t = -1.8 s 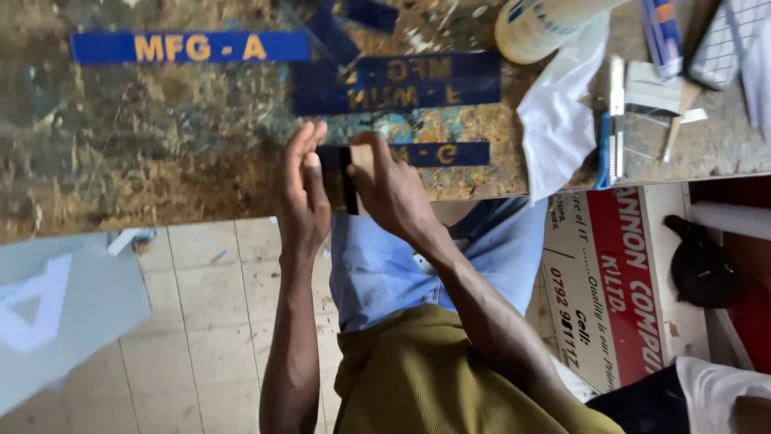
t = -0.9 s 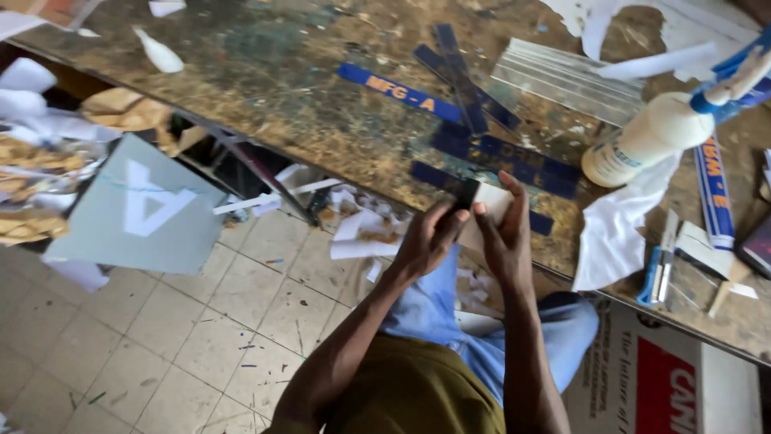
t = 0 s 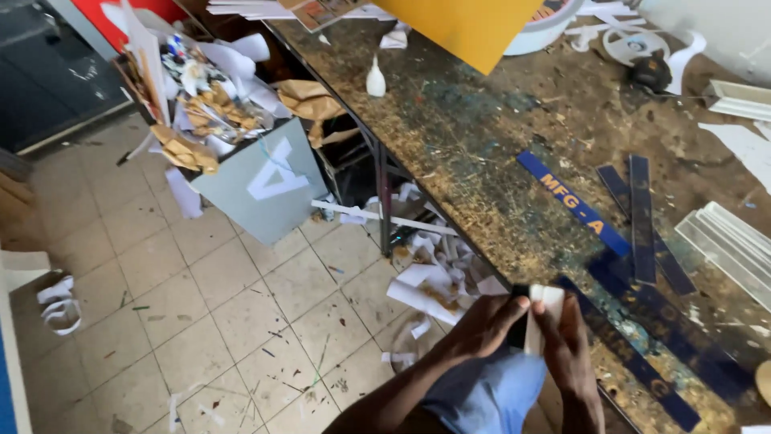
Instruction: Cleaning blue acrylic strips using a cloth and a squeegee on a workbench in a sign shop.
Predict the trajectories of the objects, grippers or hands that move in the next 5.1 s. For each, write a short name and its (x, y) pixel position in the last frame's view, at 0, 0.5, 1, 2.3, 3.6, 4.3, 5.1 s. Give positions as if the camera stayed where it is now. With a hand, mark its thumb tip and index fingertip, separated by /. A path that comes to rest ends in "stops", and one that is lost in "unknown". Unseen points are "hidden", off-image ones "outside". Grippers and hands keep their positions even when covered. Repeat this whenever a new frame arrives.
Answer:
white squeegee with black felt edge: (536, 316) (625, 396) (643, 372) outside outside outside outside
left hand: (525, 299)/(510, 326) (585, 359)/(605, 329) (574, 322)/(605, 295) (640, 401)/(663, 370) (608, 368)/(628, 342) (611, 382)/(638, 360) (615, 341)/(624, 330)
right hand: (539, 302)/(537, 296) (630, 389)/(650, 373) (644, 372)/(666, 354) outside/(708, 432) outside outside/(680, 426) outside

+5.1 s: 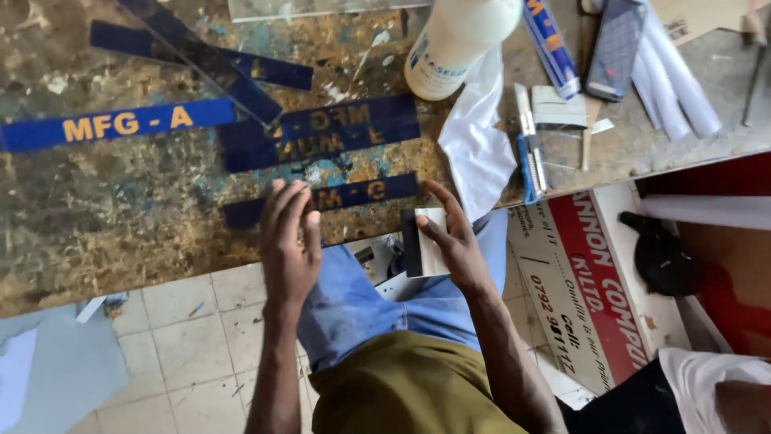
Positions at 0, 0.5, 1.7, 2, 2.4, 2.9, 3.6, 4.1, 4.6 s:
white squeegee with black felt edge: (425, 242) (381, 251) (426, 201) (440, 219) (313, 175) (361, 176) (362, 183) (287, 187) (418, 152)
blue acrylic strip lettered NRW - G: (322, 200) (310, 202) (149, 234) stops
blue acrylic strip lettered NRW - F: (322, 145) (322, 145) (328, 157) (350, 175) (376, 170) (339, 176) (337, 177) (351, 158) (325, 162)
left hand: (315, 212)/(310, 191) (295, 245)/(272, 223) (244, 185)/(200, 160) (269, 210)/(255, 186) (309, 213)/(289, 180) (312, 212)/(290, 176) (317, 213)/(289, 177) (284, 206)/(257, 173) (288, 206)/(256, 170)
right hand: (425, 216)/(435, 181) (352, 235)/(368, 185) (420, 172)/(432, 135) (434, 196)/(457, 146) (296, 167)/(309, 141) (347, 159)/(356, 147) (342, 175)/(346, 154) (294, 161)/(289, 148) (417, 128)/(425, 113)

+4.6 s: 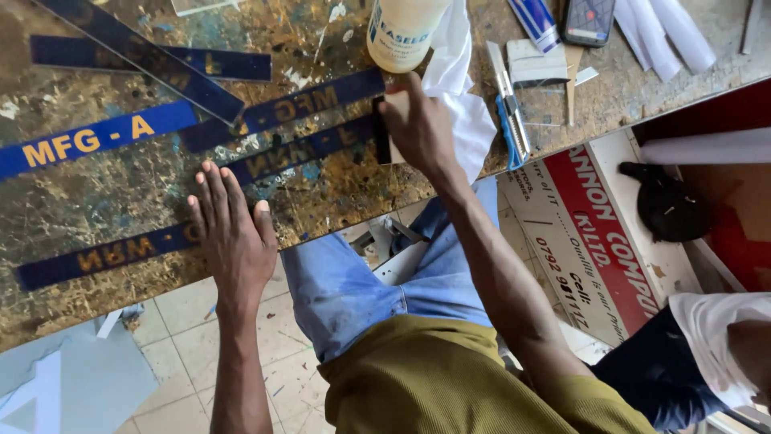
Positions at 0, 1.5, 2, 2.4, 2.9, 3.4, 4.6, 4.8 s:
white squeegee with black felt edge: (390, 128) (406, 200) (316, 144) (415, 123) (419, 213) (407, 182) (393, 127) (390, 127)
left hand: (262, 202)/(224, 169) (317, 176)/(291, 144) (294, 175)/(272, 139) (304, 174)/(273, 141) (396, 221)/(413, 245) (240, 214)/(226, 197) (219, 209)/(192, 186) (212, 213)/(189, 190)
right hand: (385, 104)/(391, 86) (387, 214)/(406, 160) (305, 138)/(295, 122) (409, 114)/(404, 94) (408, 208)/(407, 170) (404, 174)/(405, 146) (375, 114)/(389, 94) (377, 112)/(388, 91)

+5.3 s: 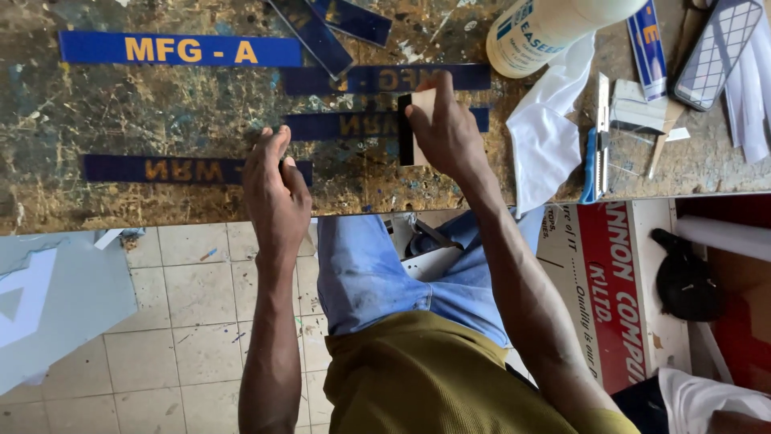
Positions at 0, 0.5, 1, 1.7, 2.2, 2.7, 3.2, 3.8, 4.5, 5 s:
white squeegee with black felt edge: (417, 128) (353, 129) (303, 131) (404, 130) (323, 131) (295, 133) (297, 133) (294, 132) (301, 123) (362, 202)
left hand: (286, 162)/(284, 134) (283, 162)/(281, 132) (282, 165)/(276, 132) (283, 166)/(273, 129) (271, 161)/(270, 134) (275, 167)/(273, 131) (275, 169)/(267, 132) (274, 169)/(271, 135) (265, 171)/(256, 136) (370, 238)/(377, 238)
right hand: (413, 107)/(425, 95) (344, 110)/(353, 97) (293, 108)/(299, 93) (391, 113)/(407, 94) (314, 110)/(322, 94) (290, 111)/(292, 94) (285, 111)/(294, 97) (273, 113)/(294, 97) (279, 106)/(295, 89) (349, 193)/(352, 168)

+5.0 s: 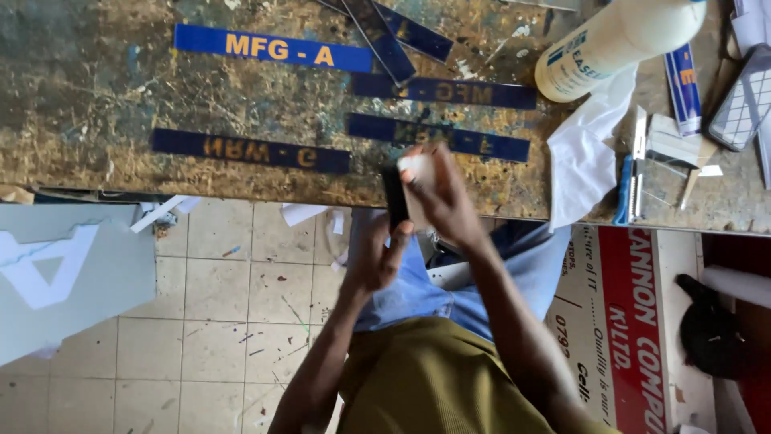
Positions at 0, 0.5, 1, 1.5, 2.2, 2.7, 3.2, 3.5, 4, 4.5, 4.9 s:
white squeegee with black felt edge: (407, 193) (449, 252) (474, 243) (420, 213) (471, 157) (394, 130) (395, 134) (419, 138) (491, 147) (541, 155) (581, 167)
blue acrylic strip lettered NRW - F: (437, 137) (437, 137) (437, 137) (437, 137) (439, 133) (467, 128) (473, 128) (447, 132) (451, 132) (455, 134) (466, 136)
left hand: (410, 228)/(413, 232) (420, 230)/(437, 243) (382, 178)/(359, 142) (440, 267)/(446, 267) (391, 168)/(402, 116) (391, 105)/(389, 67) (412, 96)/(399, 55) (422, 101)/(408, 65) (420, 99)/(407, 60) (419, 101)/(408, 60) (426, 102)/(407, 59)
right hand: (400, 180)/(404, 158) (443, 242)/(439, 224) (472, 237)/(472, 212) (411, 212)/(432, 177) (455, 148)/(475, 123) (388, 119)/(394, 93) (389, 124)/(396, 100) (417, 128)/(426, 105) (484, 138)/(496, 118) (538, 143)/(550, 124) (593, 153)/(598, 132)

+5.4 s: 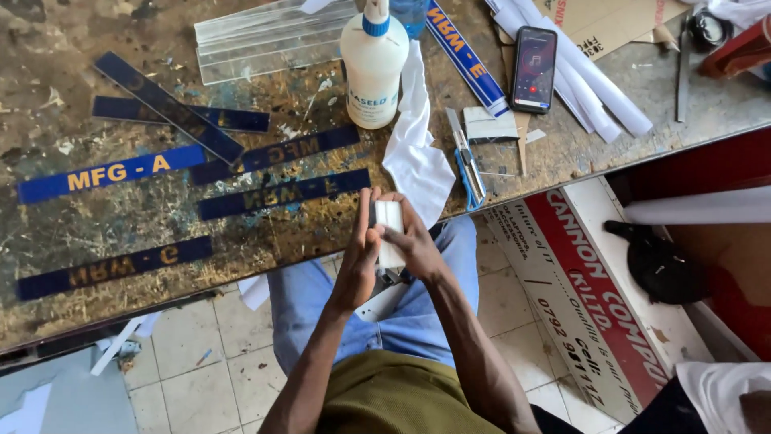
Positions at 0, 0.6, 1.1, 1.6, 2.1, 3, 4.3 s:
white squeegee with black felt edge: (385, 234) (386, 227) (280, 207) (376, 192) (391, 186) (344, 192) (282, 203)
left hand: (373, 230)/(366, 186) (311, 224)/(302, 192) (280, 219)/(264, 186) (288, 216)/(267, 189) (293, 214)/(268, 183) (291, 216)/(268, 188) (275, 229)/(262, 190)
right hand: (375, 228)/(377, 202) (369, 229)/(383, 198) (277, 202)/(273, 184) (364, 185)/(361, 163) (380, 178)/(385, 146) (341, 189)/(345, 166) (273, 200)/(269, 173)

